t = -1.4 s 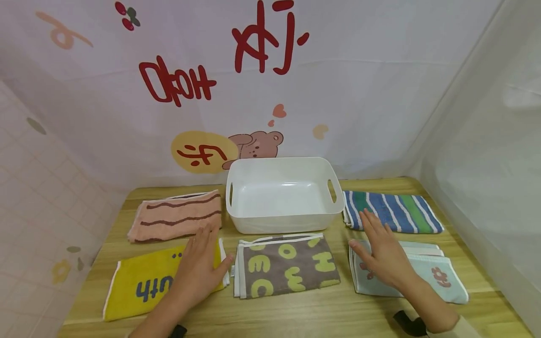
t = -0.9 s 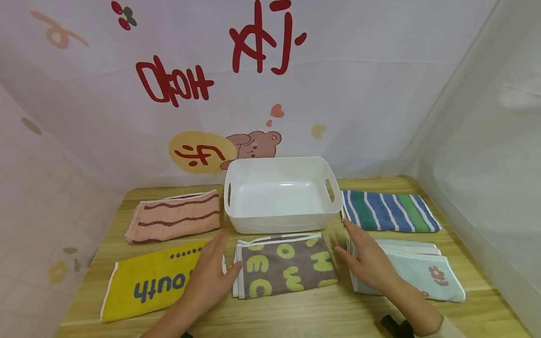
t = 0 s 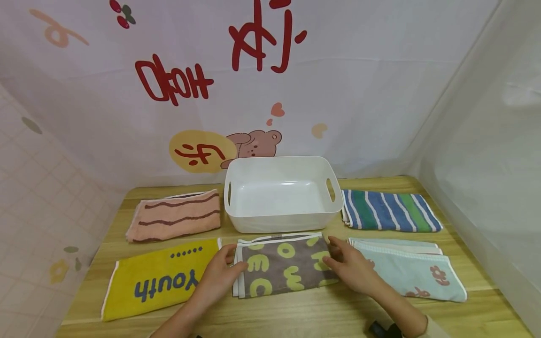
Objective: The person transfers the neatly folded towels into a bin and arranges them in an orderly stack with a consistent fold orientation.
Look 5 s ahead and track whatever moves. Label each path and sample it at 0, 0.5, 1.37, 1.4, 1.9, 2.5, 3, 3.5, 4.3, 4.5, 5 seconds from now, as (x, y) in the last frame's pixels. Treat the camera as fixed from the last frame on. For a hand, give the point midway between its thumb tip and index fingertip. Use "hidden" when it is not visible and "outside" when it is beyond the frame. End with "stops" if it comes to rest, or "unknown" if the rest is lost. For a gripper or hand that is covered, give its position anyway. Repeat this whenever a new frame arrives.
gray towel with yellow letters: (285, 265) (285, 265) (286, 264) (286, 264) (287, 265) (287, 266) (289, 264) (290, 263) (293, 247) (294, 236) (292, 214)
left hand: (242, 255) (240, 251) (238, 249) (237, 250) (254, 260) (251, 262) (248, 258) (247, 256) (247, 236) (247, 227) (247, 204)
right hand: (327, 249) (327, 249) (325, 252) (325, 252) (322, 254) (319, 253) (329, 254) (336, 253) (343, 236) (344, 227) (344, 207)

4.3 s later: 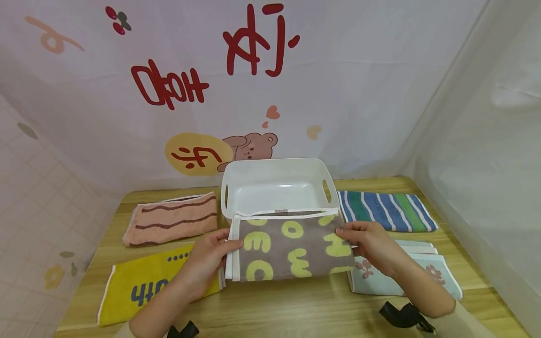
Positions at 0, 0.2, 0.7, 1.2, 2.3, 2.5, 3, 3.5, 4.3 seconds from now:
gray towel with yellow letters: (289, 248) (290, 237) (288, 215) (284, 200) (280, 187) (280, 188) (280, 193) (279, 199) (279, 203)
left hand: (243, 238) (244, 228) (243, 206) (241, 191) (243, 183) (242, 183) (244, 188) (242, 191) (244, 195)
right hand: (338, 236) (340, 228) (339, 208) (335, 192) (317, 177) (316, 178) (316, 182) (315, 186) (313, 189)

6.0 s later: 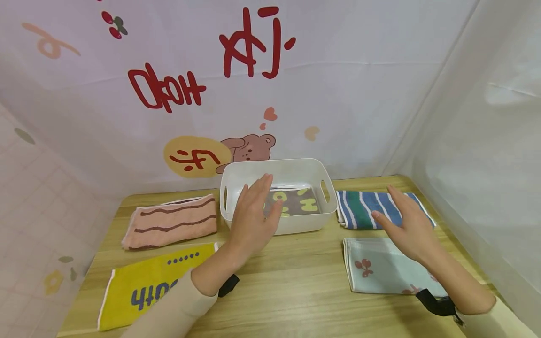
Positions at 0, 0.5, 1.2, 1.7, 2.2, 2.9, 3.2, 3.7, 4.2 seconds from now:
light blue floral towel: (396, 267) (396, 267) (396, 267) (396, 267) (409, 253) (403, 253) (401, 252) (403, 252) (405, 253)
left hand: (278, 187) (314, 210) (354, 240) (352, 244) (353, 249) (370, 264) (370, 264) (370, 265) (371, 260)
right hand: (383, 200) (419, 219) (441, 230) (444, 236) (438, 248) (434, 258) (436, 256) stops

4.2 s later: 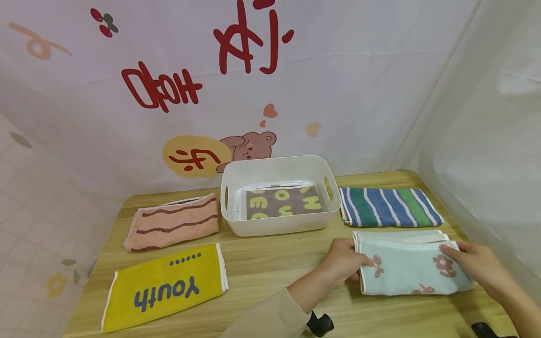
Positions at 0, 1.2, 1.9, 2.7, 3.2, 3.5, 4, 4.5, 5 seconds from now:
light blue floral towel: (411, 265) (373, 235) (341, 215) (314, 200) (297, 191) (289, 188) (285, 187) (283, 191) (282, 195)
left hand: (377, 260) (328, 225) (297, 206) (271, 196) (256, 187) (250, 184) (249, 184) (243, 187) (246, 189)
right hand: (445, 251) (418, 227) (387, 199) (357, 180) (339, 170) (331, 167) (324, 168) (319, 173) (316, 181)

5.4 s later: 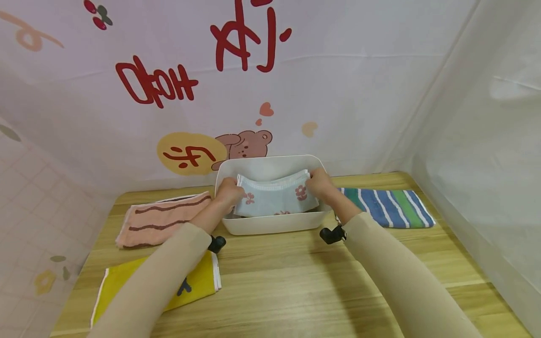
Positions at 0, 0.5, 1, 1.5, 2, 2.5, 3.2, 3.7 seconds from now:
left hand: (242, 192) (243, 195) (242, 179) (257, 170) (291, 171) (331, 186) (379, 205) (374, 202)
right hand: (308, 183) (303, 190) (308, 170) (324, 162) (359, 165) (390, 172) (415, 181) (416, 187)

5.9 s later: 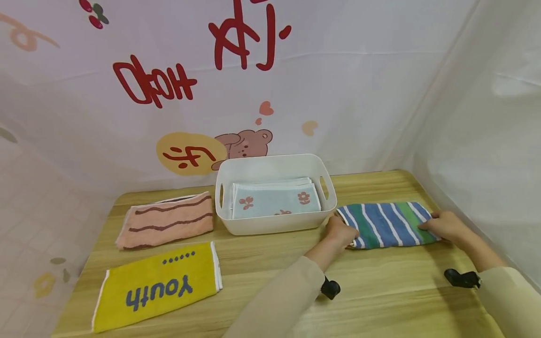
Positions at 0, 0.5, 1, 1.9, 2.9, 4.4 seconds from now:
blue and green striped towel: (390, 225) (390, 228) (393, 228) (407, 220) (370, 181) (289, 174)
left hand: (354, 234) (357, 233) (360, 234) (369, 227) (323, 182) (246, 177)

